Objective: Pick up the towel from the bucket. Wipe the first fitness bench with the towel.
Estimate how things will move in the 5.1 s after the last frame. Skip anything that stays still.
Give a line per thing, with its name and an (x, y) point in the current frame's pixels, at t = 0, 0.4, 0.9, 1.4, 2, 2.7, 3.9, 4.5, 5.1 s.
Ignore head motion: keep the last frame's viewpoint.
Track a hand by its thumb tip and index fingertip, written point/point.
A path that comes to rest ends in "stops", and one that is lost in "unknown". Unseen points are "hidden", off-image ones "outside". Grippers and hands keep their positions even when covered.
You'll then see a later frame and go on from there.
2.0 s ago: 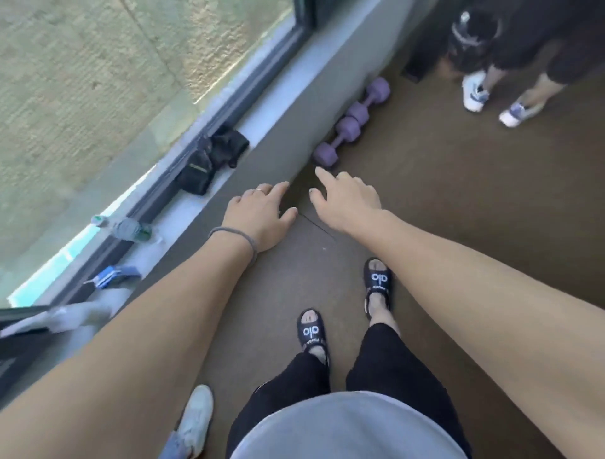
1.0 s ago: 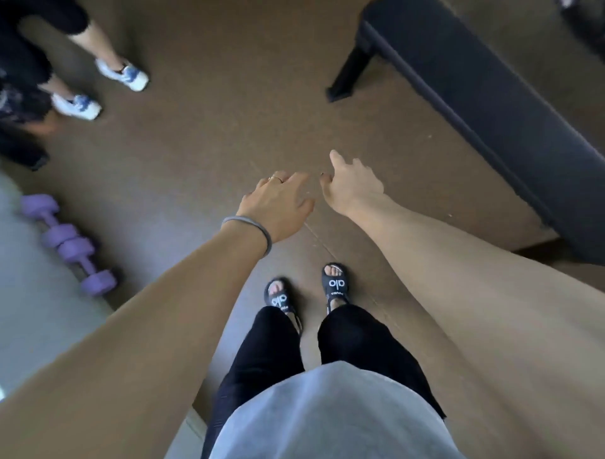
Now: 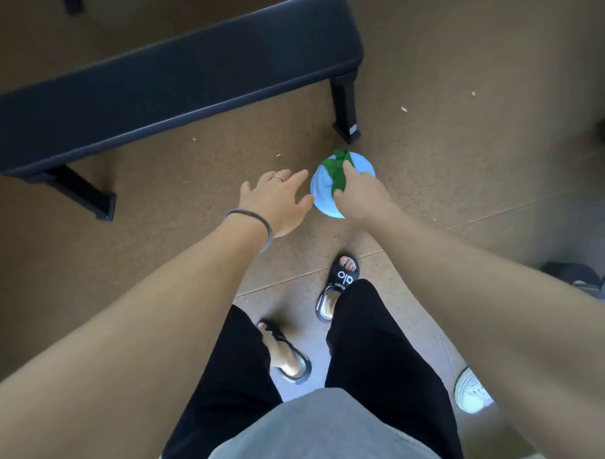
green towel: (337, 170) (337, 170) (340, 178) (339, 166) (301, 54) (304, 39) (294, 25) (289, 27) (293, 15)
left hand: (313, 189)/(308, 166) (336, 175)/(333, 155) (331, 174)/(329, 155) (327, 145)/(329, 132) (277, 69)/(271, 60) stops
right hand: (342, 187)/(349, 158) (354, 173)/(360, 155) (341, 175)/(350, 164) (335, 156)/(339, 152) (302, 69)/(307, 49) (288, 41)/(289, 26) (281, 32)/(277, 18) (277, 34)/(271, 21) (280, 17)/(277, 4)

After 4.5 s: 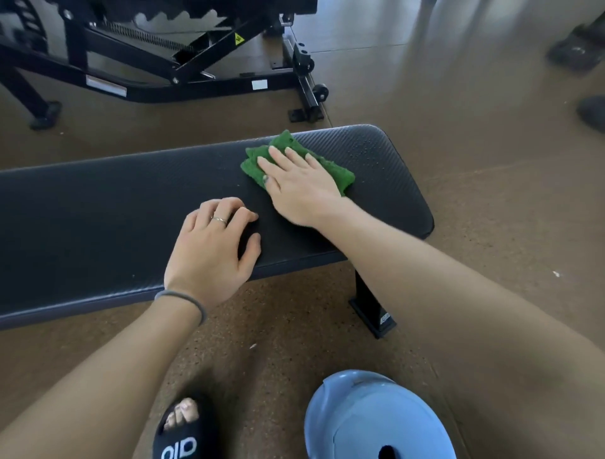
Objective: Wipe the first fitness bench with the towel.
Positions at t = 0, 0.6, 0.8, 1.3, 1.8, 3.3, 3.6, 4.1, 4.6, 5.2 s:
green towel: (293, 166) (302, 151) (263, 173) (353, 145) (368, 157) (400, 197) (396, 192) (375, 164) (302, 162) (319, 175)
right hand: (268, 174)/(263, 153) (279, 151)/(277, 133) (244, 185)/(233, 168) (334, 129)/(334, 120) (349, 151)/(350, 133) (398, 184)/(409, 166) (397, 165)/(406, 153) (367, 130)/(375, 128) (279, 163)/(271, 144) (299, 186)/(289, 164)

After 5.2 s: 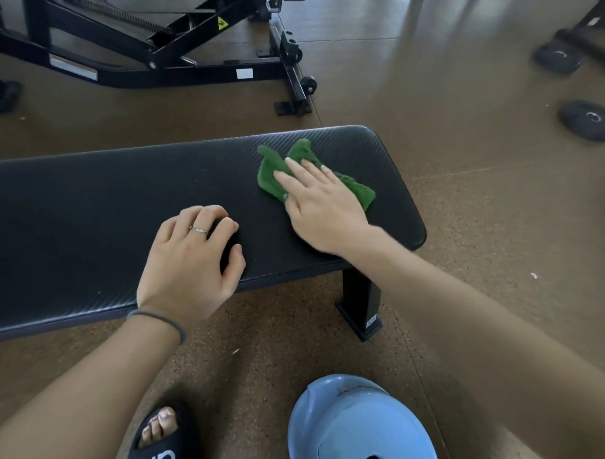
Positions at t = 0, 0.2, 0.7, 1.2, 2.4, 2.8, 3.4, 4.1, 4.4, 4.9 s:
green towel: (308, 180) (348, 167) (333, 225) (358, 221) (152, 251) (204, 235) (196, 208) (150, 190) (209, 174) (170, 192)
left hand: (232, 242)/(224, 229) (230, 242)/(222, 229) (233, 243)/(224, 230) (231, 242)/(223, 229) (69, 255)/(83, 231) (63, 259)/(83, 229) (66, 258)/(82, 230) (61, 258)/(75, 234) stops
right hand: (286, 192)/(275, 168) (328, 153)/(321, 133) (302, 235)/(302, 212) (333, 221)/(332, 207) (102, 262)/(131, 231) (165, 232)/(188, 204) (164, 180)/(180, 157) (105, 174)/(117, 149) (178, 139)/(192, 138) (135, 176)/(143, 150)

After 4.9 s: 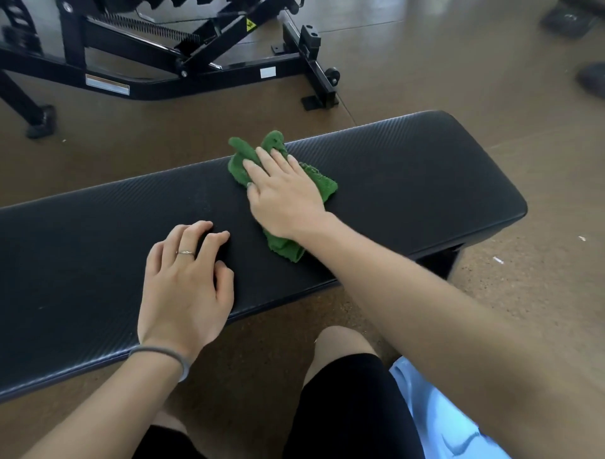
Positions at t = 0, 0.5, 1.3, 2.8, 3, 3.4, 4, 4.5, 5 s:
green towel: (281, 192) (307, 210) (284, 235) (228, 244) (210, 265) (283, 251) (248, 260) (221, 271) (188, 241)
left hand: (217, 260)/(215, 238) (218, 262)/(217, 238) (215, 258)/(216, 234) (108, 284)/(111, 274) stops
right hand: (255, 181)/(251, 156) (279, 199)/(275, 171) (253, 220)/(249, 191) (189, 244)/(196, 210) (178, 274)/(181, 242) (230, 263)/(241, 231) (201, 263)/(210, 228) (189, 277)/(183, 241) (149, 230)/(144, 201)

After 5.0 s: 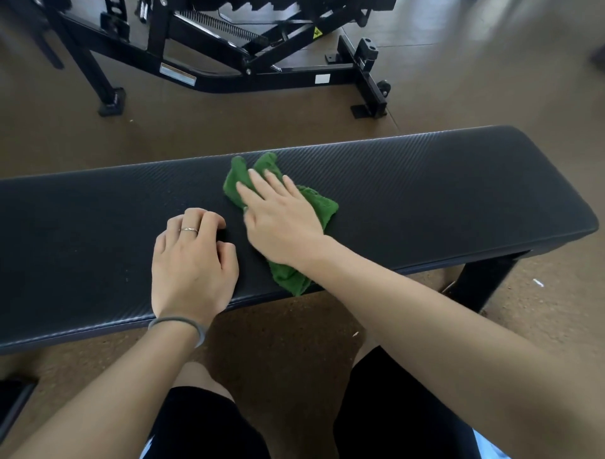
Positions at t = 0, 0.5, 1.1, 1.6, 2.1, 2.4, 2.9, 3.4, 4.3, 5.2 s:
green towel: (279, 216) (379, 169) (332, 189) (316, 208) (390, 230) (308, 250) (302, 242) (294, 221) (334, 173) (218, 259)
left hand: (217, 241)/(218, 232) (216, 240)/(217, 231) (218, 240)/(217, 232) (216, 242)/(217, 232) (215, 241)/(217, 233) (215, 240)/(217, 232) (217, 241)/(217, 232) (214, 240)/(217, 230) (209, 242)/(214, 231) (96, 252)/(102, 249)
right hand: (251, 201)/(245, 175) (361, 142)/(362, 130) (304, 173)/(304, 149) (291, 193)/(289, 168) (372, 220)/(370, 193) (280, 252)/(280, 221) (269, 237)/(271, 204) (268, 197)/(258, 171) (313, 155)/(317, 136) (183, 253)/(190, 216)

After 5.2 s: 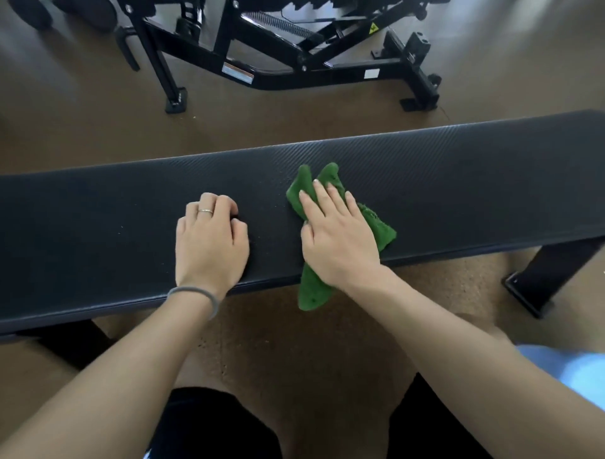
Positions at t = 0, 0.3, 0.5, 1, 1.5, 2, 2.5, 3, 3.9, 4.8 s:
green towel: (334, 230) (334, 228) (328, 207) (300, 199) (280, 188) (359, 167) (348, 167) (282, 185) (361, 226) (308, 248)
left hand: (231, 221)/(232, 220) (230, 221)/(235, 218) (231, 225)/(235, 220) (233, 228)/(235, 219) (234, 230)/(235, 219) (237, 225)/(239, 215) (237, 229)/(239, 214) (234, 232)/(238, 217) (232, 225)/(237, 214) (193, 239)/(186, 218)
right hand: (307, 223)/(305, 192) (309, 206)/(303, 179) (304, 189)/(308, 165) (278, 178)/(281, 154) (258, 166)/(257, 145) (335, 143)/(340, 138) (335, 135)/(339, 140) (271, 177)/(267, 153) (338, 210)/(350, 184) (296, 241)/(296, 215)

